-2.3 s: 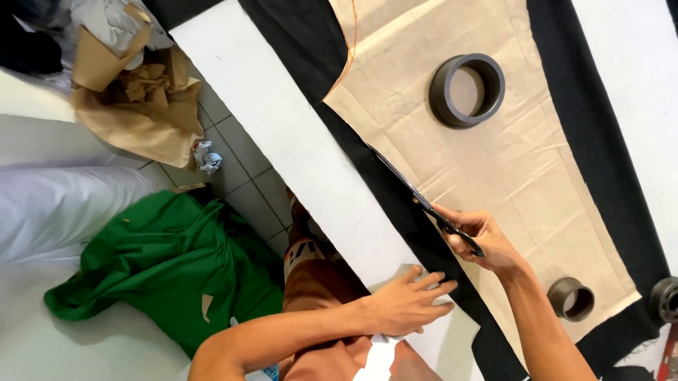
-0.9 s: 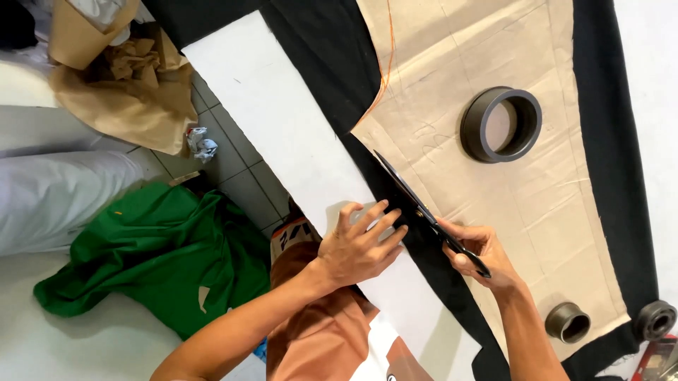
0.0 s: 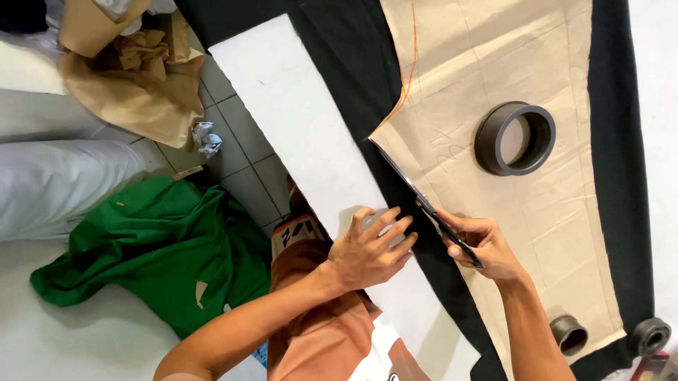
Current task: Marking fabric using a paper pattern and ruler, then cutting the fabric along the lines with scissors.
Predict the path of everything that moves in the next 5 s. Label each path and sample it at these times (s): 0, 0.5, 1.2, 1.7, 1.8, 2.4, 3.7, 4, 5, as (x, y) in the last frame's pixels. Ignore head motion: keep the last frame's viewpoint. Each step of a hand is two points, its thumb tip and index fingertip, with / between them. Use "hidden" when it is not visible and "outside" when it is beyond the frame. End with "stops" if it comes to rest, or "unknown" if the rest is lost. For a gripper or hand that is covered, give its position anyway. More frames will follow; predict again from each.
black-handled tailor's scissors: (426, 205) (424, 199) (417, 186) (413, 182) (413, 182) (464, 278) (402, 175) (399, 179) outside
narrow black fabric strip: (445, 280) (445, 280) (445, 280) (445, 280) (445, 280) (445, 280) (445, 280) (432, 261) outside
left hand: (409, 249)/(414, 238) (409, 249)/(412, 239) (408, 250)/(414, 237) (409, 251)/(414, 238) (409, 252)/(414, 239) (428, 261)/(436, 248) (389, 221)/(395, 207) (390, 222)/(397, 206) outside
right hand: (448, 250)/(438, 211) (447, 241)/(435, 200) (447, 230)/(434, 191) (439, 224)/(428, 185) (437, 224)/(427, 185) (466, 337)/(467, 287) (425, 218)/(415, 176) (420, 223)/(413, 181) outside

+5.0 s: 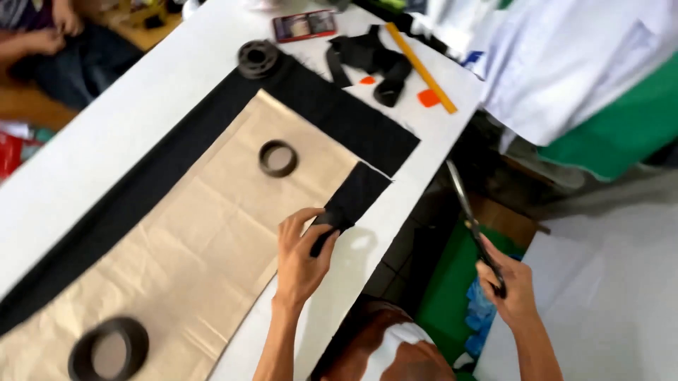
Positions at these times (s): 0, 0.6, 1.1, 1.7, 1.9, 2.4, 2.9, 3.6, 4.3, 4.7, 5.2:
black-handled tailor's scissors: (472, 225) (476, 234) (478, 239) (439, 263) (422, 274) outside outside outside outside outside outside
narrow black fabric strip: (344, 206) (362, 204) (424, 18) (431, 41) hidden hidden hidden hidden hidden hidden hidden
left hand: (335, 231)/(331, 229) (353, 221)/(364, 206) (416, 44)/(422, 16) (409, 274)/(405, 264) (378, 374)/(370, 355) outside outside outside stops

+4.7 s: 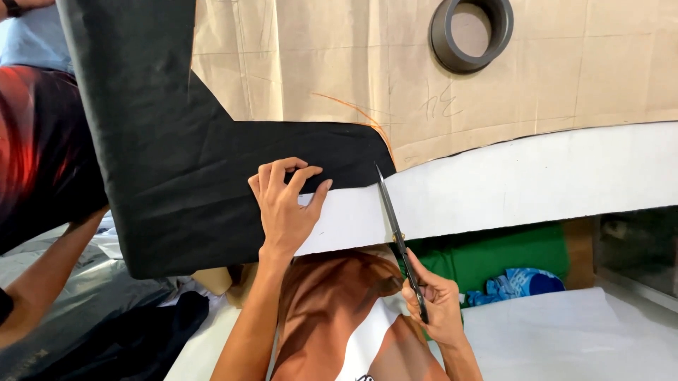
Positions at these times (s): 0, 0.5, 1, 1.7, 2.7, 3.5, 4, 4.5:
black-handled tailor's scissors: (399, 238) (398, 226) (400, 223) (403, 216) (414, 194) (424, 176) (421, 165) (424, 159)
right hand: (404, 289)/(408, 250) (403, 277)/(406, 239) (405, 273)/(407, 237) (414, 265)/(413, 229) (440, 234)/(427, 202) (458, 217)/(442, 182) (458, 203)/(438, 169) (464, 193)/(441, 162)

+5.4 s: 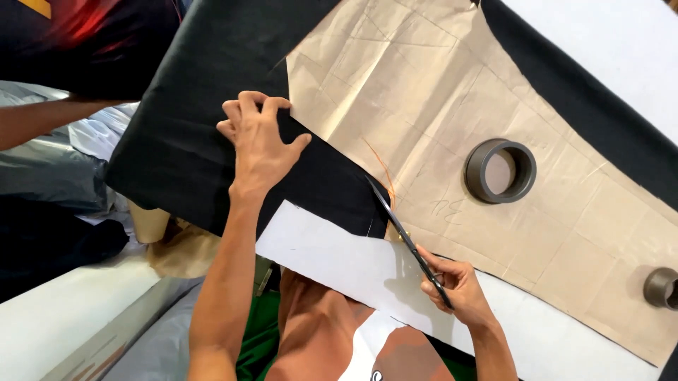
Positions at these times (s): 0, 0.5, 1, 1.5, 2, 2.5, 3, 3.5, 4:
black-handled tailor's scissors: (406, 238) (408, 242) (414, 255) (408, 243) (405, 228) (401, 225) (396, 216) (391, 205) (388, 199)
brown paper pattern: (477, 180) (502, 191) (532, 184) (535, 215) stops
left hand: (309, 139)/(289, 109) (340, 105)/(346, 83) (468, 154)/(488, 129) (373, 178)/(368, 168) (352, 193)/(331, 165) (351, 194)/(329, 162) stops
right hand: (420, 283)/(414, 247) (420, 286)/(413, 249) (418, 285)/(414, 249) (424, 290)/(418, 252) (427, 276)/(417, 240) (422, 275)/(414, 239) (413, 262)/(406, 226) (410, 250)/(405, 216) (408, 245)/(403, 211)

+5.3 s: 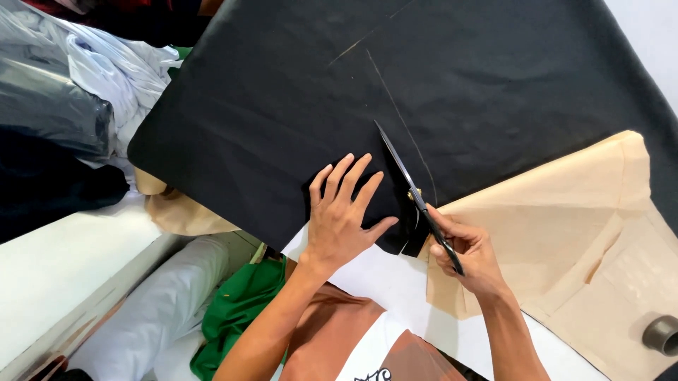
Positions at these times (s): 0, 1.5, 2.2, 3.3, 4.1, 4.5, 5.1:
black-handled tailor's scissors: (417, 198) (403, 162) (395, 145) (389, 139) (406, 248) (384, 292) (316, 194)
large black fabric sheet: (387, 101) (387, 101) (387, 101) (387, 101) (387, 75) (400, 67) (398, 33)
left hand: (396, 217)/(380, 175) (394, 215)/(381, 173) (395, 214)/(380, 173) (393, 213)/(379, 175) (379, 228)/(382, 176) (360, 165)/(365, 158) (151, 33)/outside
right hand: (431, 251)/(430, 213) (418, 216)/(416, 177) (411, 197)/(409, 161) (403, 194)/(404, 154) (377, 303)/(409, 268) (345, 342)/(381, 308) (281, 243)/(313, 214)

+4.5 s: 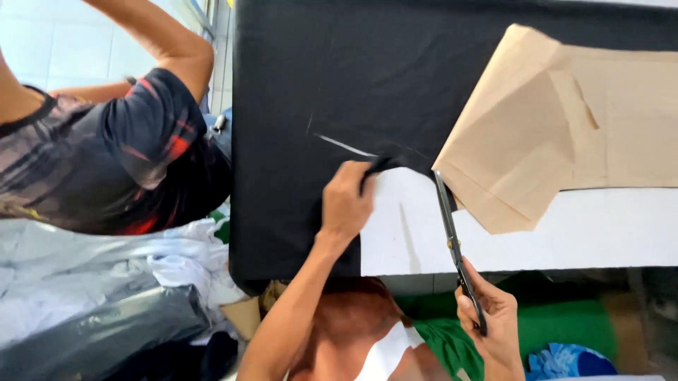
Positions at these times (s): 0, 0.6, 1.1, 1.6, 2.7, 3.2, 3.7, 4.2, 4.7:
black-handled tailor's scissors: (454, 246) (358, 216) (302, 197) (293, 178) (292, 163) (295, 154) (295, 146) (296, 134) (297, 120)
large black fabric sheet: (350, 111) (328, 93) (309, 86) (315, 81) (311, 81) (310, 76) stops
left hand: (368, 175)/(367, 169) (217, 191)/(214, 165) (239, 154)/(255, 140) (275, 137)/(276, 126) (270, 133)/(275, 128) stops
right hand: (458, 299)/(464, 260) (360, 260)/(367, 231) (292, 234)/(304, 212) (275, 214)/(292, 196) (269, 196)/(289, 182) (272, 184)/(293, 172) (273, 173)/(293, 162) (275, 160)/(294, 150) (277, 143)/(297, 134)

